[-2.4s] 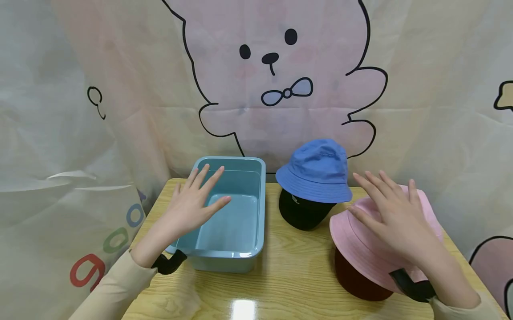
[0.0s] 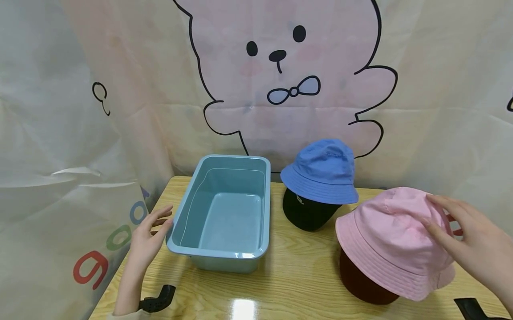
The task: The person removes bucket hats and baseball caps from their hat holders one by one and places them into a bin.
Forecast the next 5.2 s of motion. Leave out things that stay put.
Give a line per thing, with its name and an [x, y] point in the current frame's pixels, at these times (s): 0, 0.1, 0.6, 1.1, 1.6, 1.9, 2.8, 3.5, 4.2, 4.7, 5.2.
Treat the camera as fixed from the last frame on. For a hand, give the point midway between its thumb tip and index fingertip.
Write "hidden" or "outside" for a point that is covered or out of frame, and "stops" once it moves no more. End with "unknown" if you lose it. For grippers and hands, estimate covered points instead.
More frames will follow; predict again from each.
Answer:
pink bucket hat: [396, 240] [396, 240] [396, 240] [396, 240] [394, 239] [394, 239] [396, 239] [400, 233] [385, 218] [360, 206] [336, 197]
right hand: [432, 211] [432, 211] [435, 209] [436, 211] [435, 212] [437, 212] [435, 205] [440, 191] [434, 170] [407, 153] [380, 146]

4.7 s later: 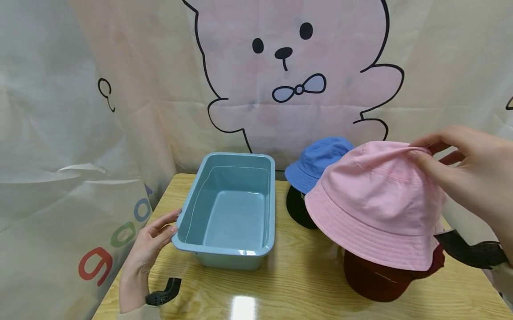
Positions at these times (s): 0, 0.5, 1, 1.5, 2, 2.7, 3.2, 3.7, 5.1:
pink bucket hat: [377, 203] [352, 193] [329, 187] [309, 185] [288, 184] [263, 186] [249, 190] [239, 194] [228, 200]
right hand: [418, 151] [390, 143] [361, 138] [335, 134] [310, 132] [280, 137] [260, 143] [245, 151] [249, 165]

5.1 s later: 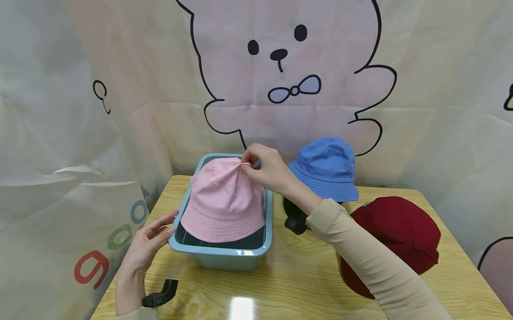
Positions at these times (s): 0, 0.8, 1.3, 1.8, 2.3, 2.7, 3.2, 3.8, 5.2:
pink bucket hat: [224, 201] [227, 204] [228, 207] [229, 212] [229, 216] [231, 219] stops
right hand: [245, 165] [255, 172] [250, 179] [243, 185] [241, 191] [241, 193] [242, 195] [249, 195] [287, 210]

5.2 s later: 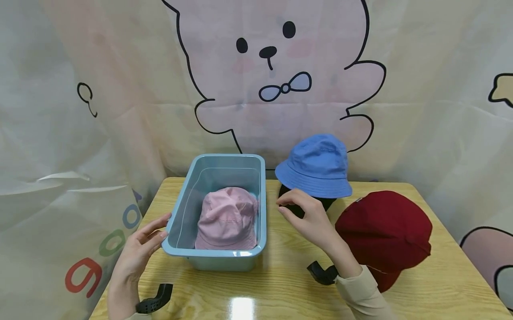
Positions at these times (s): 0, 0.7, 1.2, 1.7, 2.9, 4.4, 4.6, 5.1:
right hand: [281, 209] [311, 220] [343, 225] [372, 227] [404, 230] [409, 228] [411, 225] [414, 219]

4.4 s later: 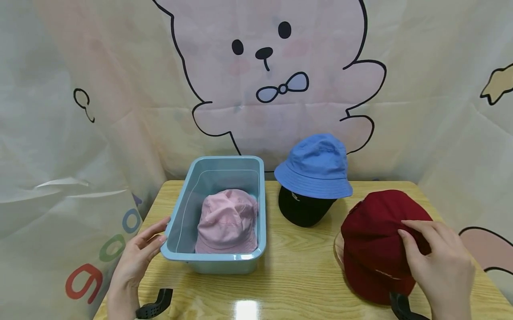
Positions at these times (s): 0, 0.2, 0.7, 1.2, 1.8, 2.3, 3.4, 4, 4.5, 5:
dark red baseball cap: [382, 244] [380, 245] [381, 247] [381, 241] [377, 233] [384, 244] [354, 242] [316, 226] [299, 213] [285, 200]
right hand: [411, 228] [413, 225] [415, 219] [413, 209] [412, 205] [421, 202] [395, 191] [359, 176] [334, 162] [309, 146]

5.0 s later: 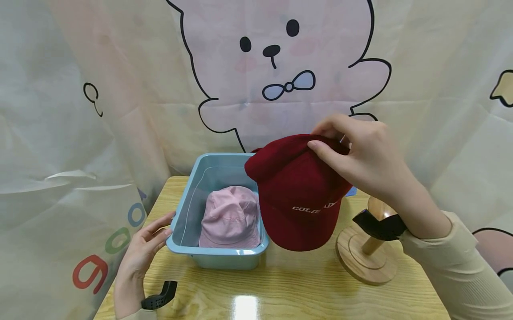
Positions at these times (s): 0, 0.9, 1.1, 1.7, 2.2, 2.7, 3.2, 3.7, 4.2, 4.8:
dark red baseball cap: [298, 191] [271, 177] [261, 179] [240, 185] [228, 184] [224, 198] [227, 206] [230, 208] [231, 211] [229, 214]
right hand: [317, 143] [276, 128] [263, 129] [235, 137] [222, 140] [215, 156] [225, 170] [231, 173] [235, 177] [234, 192]

